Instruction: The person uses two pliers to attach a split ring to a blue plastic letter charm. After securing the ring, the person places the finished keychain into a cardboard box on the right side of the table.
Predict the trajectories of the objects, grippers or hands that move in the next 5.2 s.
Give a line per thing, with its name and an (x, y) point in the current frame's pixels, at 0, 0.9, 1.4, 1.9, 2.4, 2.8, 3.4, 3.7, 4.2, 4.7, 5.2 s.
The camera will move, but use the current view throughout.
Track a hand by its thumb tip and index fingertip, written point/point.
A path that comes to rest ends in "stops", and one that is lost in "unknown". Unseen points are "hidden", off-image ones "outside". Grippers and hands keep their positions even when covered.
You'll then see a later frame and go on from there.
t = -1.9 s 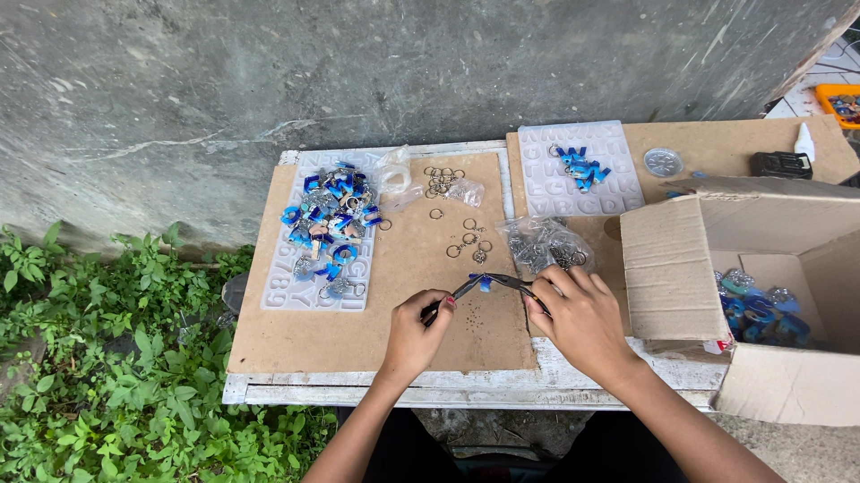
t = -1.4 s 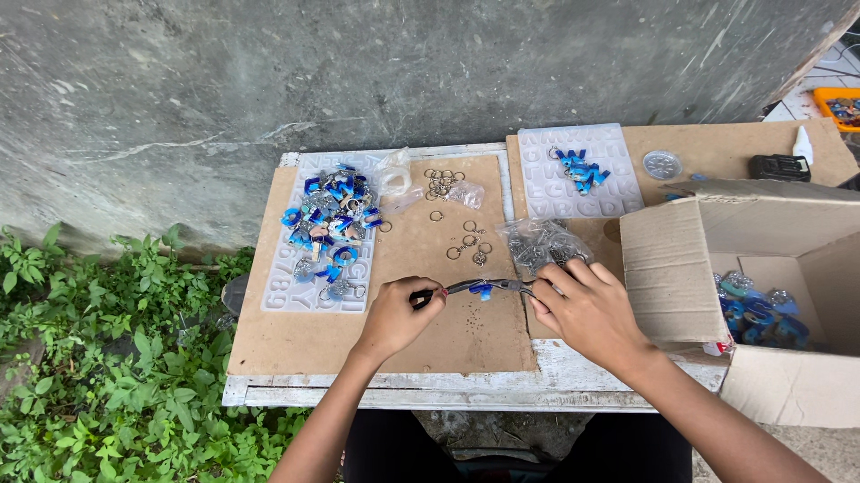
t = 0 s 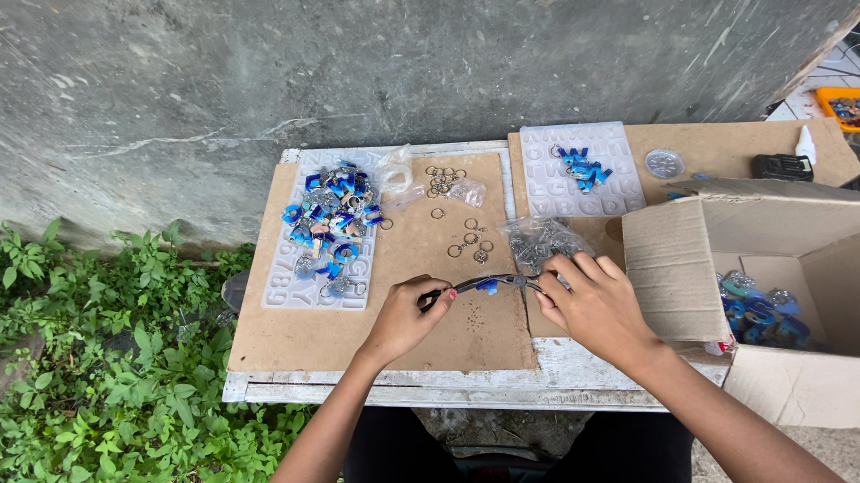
black-handled pliers: (449, 291) (449, 291) (450, 294) (452, 294) (450, 295) (451, 294) (454, 299) (454, 299) (455, 300) (481, 314) (455, 280)
black-handled pliers: (529, 283) (531, 282) (533, 285) (535, 286) (536, 286) (536, 286) (537, 294) (537, 296) (541, 300) (536, 300) (530, 294)
blue letter charm with split ring: (488, 286) (489, 283) (489, 289) (492, 291) (490, 290) (490, 290) (495, 302) (496, 299) (497, 301) (494, 302) (489, 289)
left hand: (449, 293)/(456, 294) (450, 292)/(458, 294) (450, 296)/(458, 299) (451, 296)/(459, 300) (450, 296)/(458, 299) (451, 297)/(458, 300) (454, 302)/(459, 302) (455, 303)/(460, 298) (459, 302)/(458, 295) (490, 319)/(487, 306) (464, 289)/(462, 286)
right hand: (542, 287)/(553, 292) (544, 293)/(554, 292) (549, 293)/(559, 295) (552, 295)/(559, 292) (554, 295)/(561, 292) (553, 294)/(559, 290) (553, 301)/(560, 304) (551, 304)/(562, 306) (549, 314)/(562, 314) (546, 316)/(559, 315) (531, 308)/(549, 309)

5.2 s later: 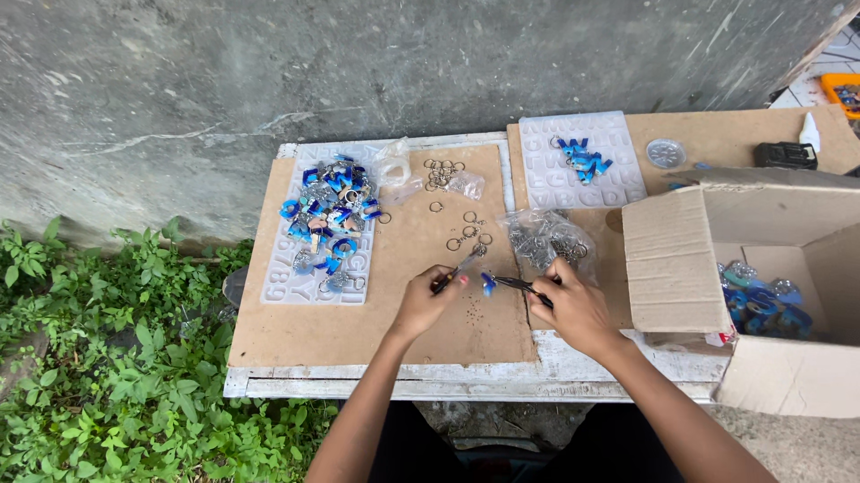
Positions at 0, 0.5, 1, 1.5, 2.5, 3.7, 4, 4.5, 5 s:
black-handled pliers: (453, 274) (475, 280) (482, 285) (476, 285) (460, 294) stops
left hand: (462, 283)/(460, 280) (485, 293)/(484, 282) (488, 299)/(489, 285) (485, 295)/(483, 279) (467, 299)/(464, 288) (461, 296)/(460, 296) stops

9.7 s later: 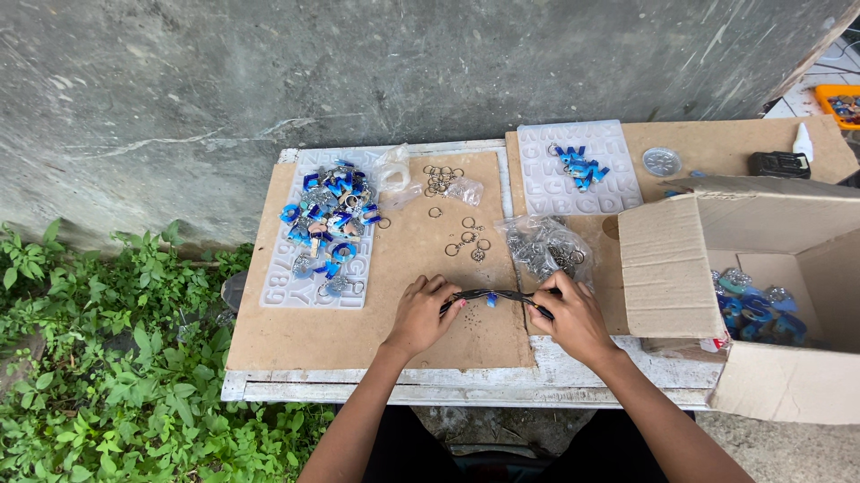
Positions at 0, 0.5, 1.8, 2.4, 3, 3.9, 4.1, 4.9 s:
blue letter charm with split ring: (490, 298) (489, 296) (484, 289) (484, 283) (489, 286) (482, 281) (479, 283) (492, 284)
left hand: (462, 300)/(458, 298) (460, 300)/(458, 291) (449, 315)/(447, 298) (447, 297)/(449, 288) (455, 299)/(459, 287) (451, 293)/(455, 284) (448, 299)/(451, 289) (457, 304)/(462, 291)
right hand: (530, 307)/(542, 311) (529, 305)/(545, 312) (524, 305)/(537, 307) (522, 301)/(533, 304) (527, 305)/(539, 307) (524, 296)/(530, 298) (520, 297)/(527, 299) (532, 294)/(537, 296)

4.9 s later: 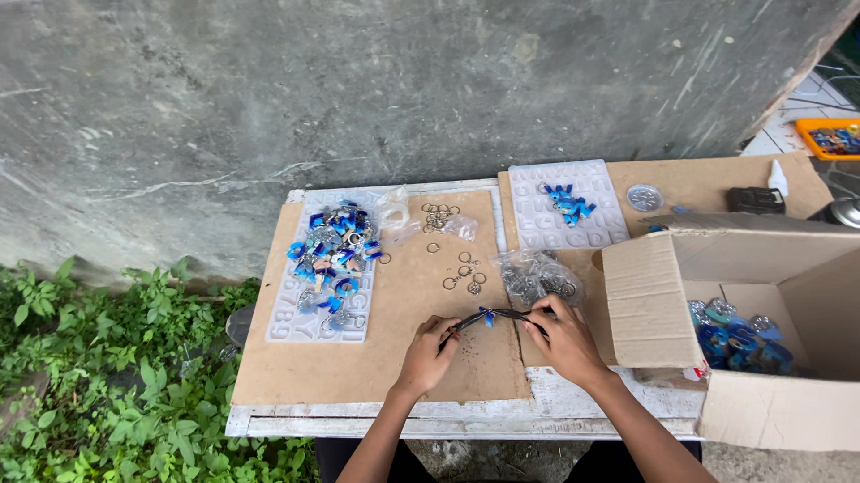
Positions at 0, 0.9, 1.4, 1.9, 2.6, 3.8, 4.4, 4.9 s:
black-handled pliers: (525, 317) (522, 313) (521, 313) (519, 311) (516, 311) (514, 317) (513, 326) (511, 334)
blue letter charm with split ring: (488, 315) (486, 317) (488, 320) (486, 318) (483, 315) (478, 307) (479, 308) (465, 307)
left hand: (455, 335)/(460, 322) (453, 324)/(458, 315) (454, 325)/(458, 315) (453, 324)/(457, 314) (453, 320)/(458, 308) (452, 327)/(449, 315) (483, 312)/(478, 304) (469, 312)/(463, 306)
right hand: (527, 325)/(532, 327) (527, 323)/(530, 324) (529, 323)/(530, 324) (525, 321)/(529, 322) (522, 319)/(525, 324) (516, 325)/(520, 332) (514, 328)/(513, 346) (508, 343)/(515, 347)

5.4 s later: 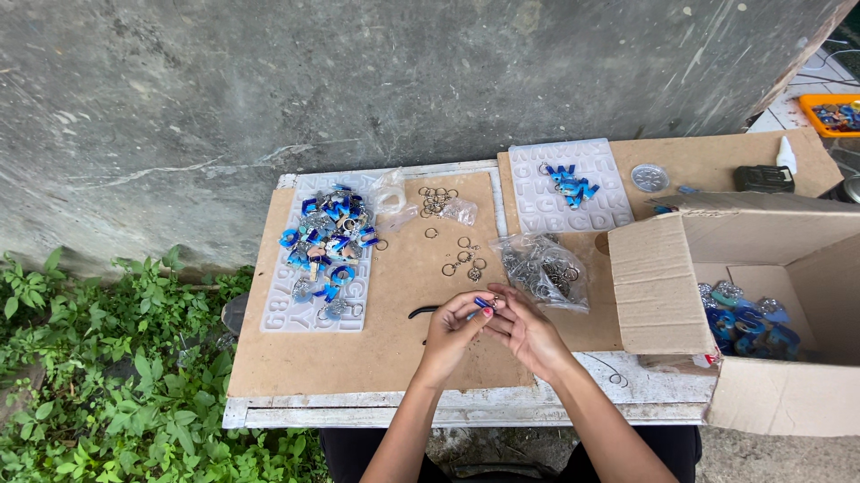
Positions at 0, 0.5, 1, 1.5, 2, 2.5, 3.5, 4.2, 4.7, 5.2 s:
blue letter charm with split ring: (484, 305) (487, 310) (499, 316) (487, 315) (529, 222) (563, 197) (577, 206) stops
teal and silver letter charm: (727, 293) (727, 293) (727, 293) (727, 293) (727, 293) (727, 293) (727, 293) (727, 293) (730, 282) (759, 242)
left hand: (496, 306)/(494, 290) (480, 312)/(490, 295) (499, 337)/(498, 299) (479, 321)/(469, 301) (488, 345)/(493, 331) (487, 359)/(493, 339) (484, 365)/(491, 349) (481, 364)/(485, 350) (483, 364)/(489, 350) (486, 365)/(494, 350)
right hand: (507, 293)/(491, 284) (513, 282)/(510, 269) (508, 274)/(503, 265) (486, 316)/(486, 307) (530, 227)/(538, 224) (555, 204)/(567, 204) (671, 291)/(659, 258) (708, 303)/(728, 291) (728, 289)/(722, 280) (747, 254)/(750, 254)

